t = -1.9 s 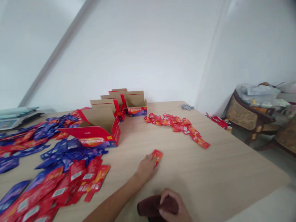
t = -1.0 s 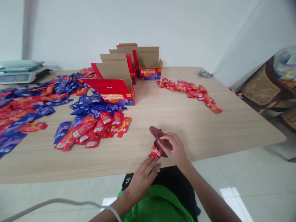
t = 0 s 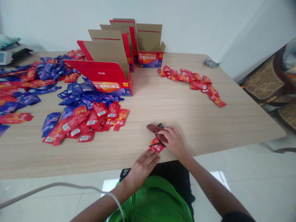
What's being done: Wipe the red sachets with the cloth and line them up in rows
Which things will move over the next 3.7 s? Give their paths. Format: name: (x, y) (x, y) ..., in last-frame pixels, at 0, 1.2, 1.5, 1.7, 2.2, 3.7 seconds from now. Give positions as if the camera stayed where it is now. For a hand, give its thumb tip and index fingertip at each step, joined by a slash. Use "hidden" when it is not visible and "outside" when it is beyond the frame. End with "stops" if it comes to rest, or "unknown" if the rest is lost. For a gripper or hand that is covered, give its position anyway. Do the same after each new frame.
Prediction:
dark brown cloth: (157, 132) (183, 127) (184, 128) (185, 128) (187, 127) (145, 148)
red sachet: (158, 145) (160, 142) (159, 151) (159, 148) (154, 145) (151, 139)
left hand: (154, 165)/(160, 159) (153, 166)/(158, 156) (150, 171)/(157, 164) (147, 160)/(151, 157) (152, 134)/(154, 128) (154, 166)/(158, 162)
right hand: (160, 137)/(158, 134) (184, 128)/(186, 125) (186, 128)/(189, 126) (187, 127)/(190, 125) (189, 127)/(192, 125) (150, 151)/(146, 150)

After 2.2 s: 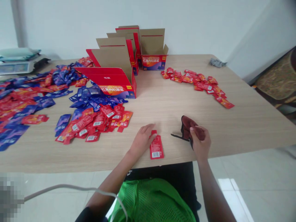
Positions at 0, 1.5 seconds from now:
dark brown cloth: (190, 129) (148, 149)
red sachet: (156, 146) (154, 141)
left hand: (155, 135)/(156, 129) (156, 168)/(161, 164)
right hand: (192, 129)/(196, 127) (152, 153)/(148, 151)

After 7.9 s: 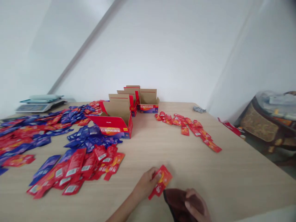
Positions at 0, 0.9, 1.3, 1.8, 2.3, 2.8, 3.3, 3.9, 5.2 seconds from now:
dark brown cloth: (180, 205) (184, 203) (179, 187) (139, 198) (144, 183) (156, 162) (150, 173) (179, 181) (141, 196)
red sachet: (161, 181) (148, 199) (151, 198) (153, 187) (147, 207) (151, 198) (151, 198) (150, 202) (142, 210)
left hand: (160, 172)/(160, 175) outside/(142, 199) outside outside outside outside outside outside outside
right hand: (187, 201)/(188, 199) (186, 197)/(189, 192) (182, 183)/(186, 181) (143, 203)/(140, 200) (148, 191)/(144, 186) (157, 166)/(155, 163) (153, 178)/(152, 176) (181, 181)/(185, 178) (147, 204)/(145, 199)

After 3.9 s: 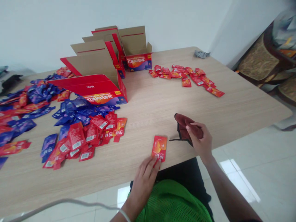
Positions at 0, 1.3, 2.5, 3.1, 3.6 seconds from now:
dark brown cloth: (186, 128) (152, 148) (149, 125) (148, 140) (150, 161)
red sachet: (160, 148) (154, 154) (156, 152) (156, 153) (155, 146)
left hand: (154, 172)/(161, 162) (158, 178)/(163, 170) stops
right hand: (188, 128)/(191, 125) (159, 152)/(157, 149) (153, 129)/(149, 127) (153, 143)/(150, 141) (157, 162)/(151, 161)

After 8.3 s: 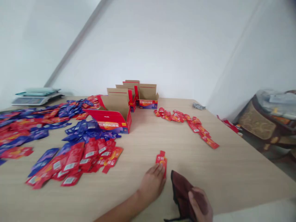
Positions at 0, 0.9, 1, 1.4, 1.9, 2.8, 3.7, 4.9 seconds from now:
dark brown cloth: hidden (143, 192) (138, 198) (151, 160) (144, 174) (148, 163) (167, 165) (180, 176)
red sachet: (161, 165) (152, 181) (151, 183) (149, 197) (148, 200) (149, 197) (149, 193) (149, 187)
left hand: (166, 180)/(165, 169) outside outside outside outside outside outside/(154, 214) (146, 183)/(148, 171)

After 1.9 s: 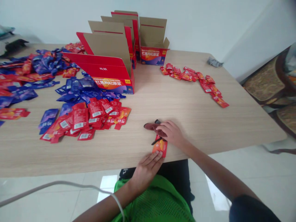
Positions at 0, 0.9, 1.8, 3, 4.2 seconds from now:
dark brown cloth: (155, 128) (159, 120) (181, 121) (190, 129) (158, 116)
red sachet: (160, 146) (160, 144) (161, 142) (160, 138) (160, 138)
left hand: (154, 165)/(164, 159) (154, 164)/(164, 158) (165, 167)/(166, 154) (158, 135)/(158, 126) (156, 164)/(165, 156)
right hand: (160, 132)/(157, 129) (162, 124)/(159, 122) (182, 123)/(185, 120) (194, 128)/(196, 127) (161, 122)/(158, 120)

